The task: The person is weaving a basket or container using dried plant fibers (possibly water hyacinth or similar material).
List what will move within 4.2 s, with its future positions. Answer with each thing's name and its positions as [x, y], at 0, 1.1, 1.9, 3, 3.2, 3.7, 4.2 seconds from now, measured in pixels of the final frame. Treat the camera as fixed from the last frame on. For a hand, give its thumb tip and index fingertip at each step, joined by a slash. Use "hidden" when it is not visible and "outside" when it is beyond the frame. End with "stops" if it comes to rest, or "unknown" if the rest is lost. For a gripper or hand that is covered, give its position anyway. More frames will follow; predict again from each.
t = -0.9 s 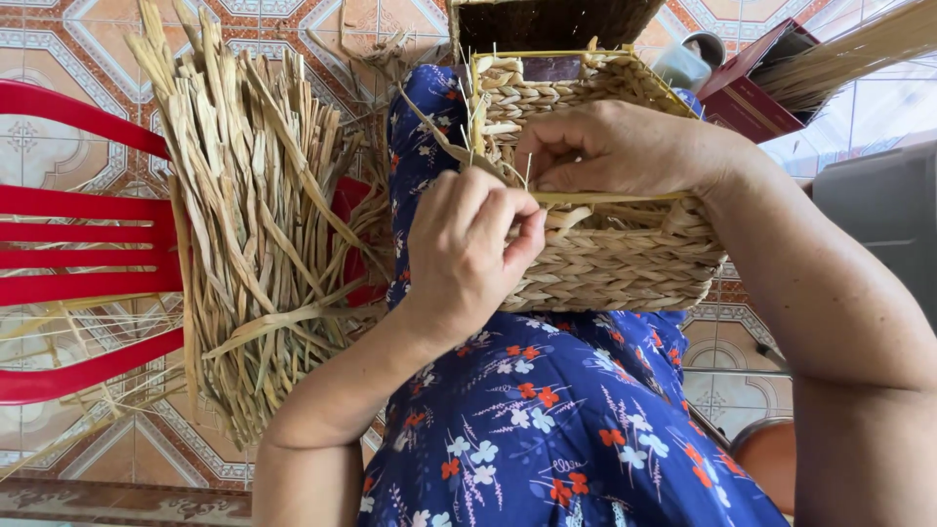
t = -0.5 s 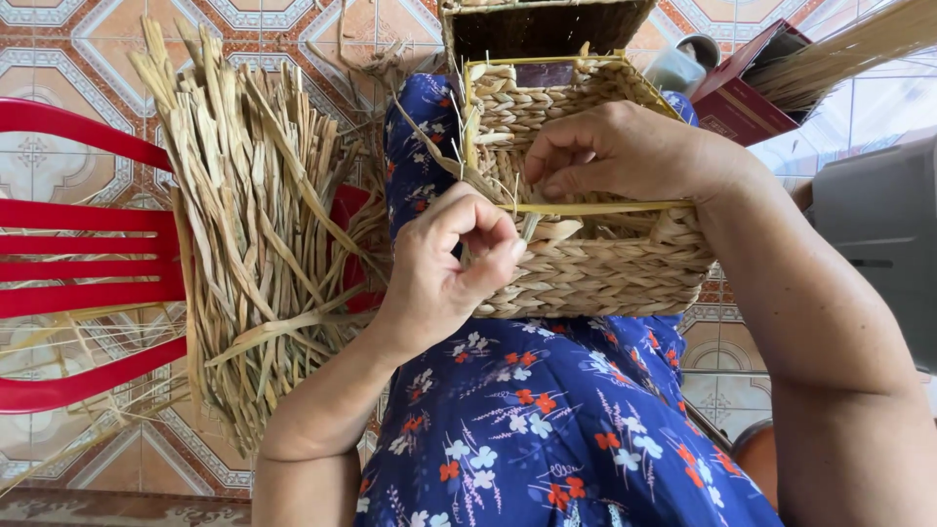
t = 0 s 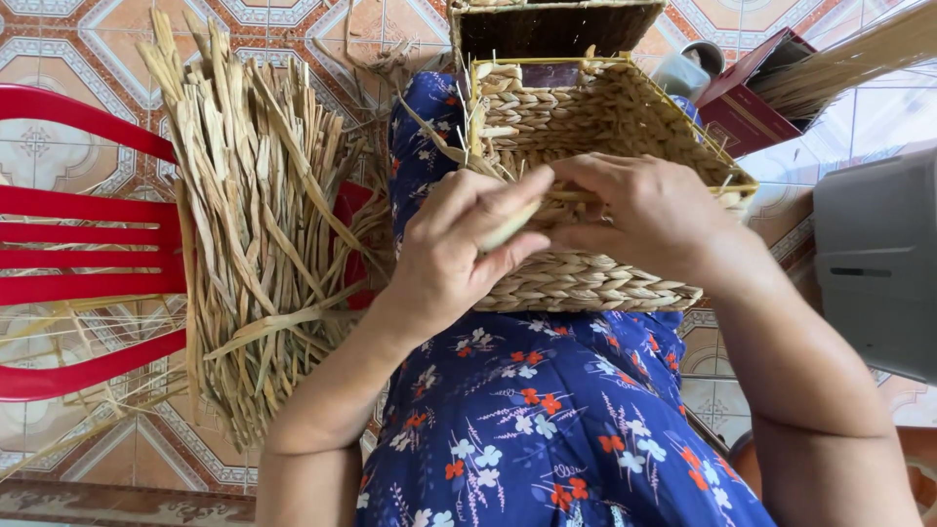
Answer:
dried water hyacinth weaving strand: [509, 224] [590, 204] [549, 215] [516, 198] [501, 203] [505, 203] [501, 194]
left hand: [548, 255]/[543, 185] [517, 222]/[498, 180] [504, 212]/[499, 187] [482, 172]/[502, 183] [488, 173]/[512, 185] [500, 188]/[507, 192] [494, 193]/[501, 195]
right hand: [554, 241]/[546, 178] [608, 226]/[599, 209] [554, 221]/[553, 198] [531, 254]/[507, 194] [531, 249]/[508, 205] [513, 234]/[518, 221] [504, 239]/[508, 209]

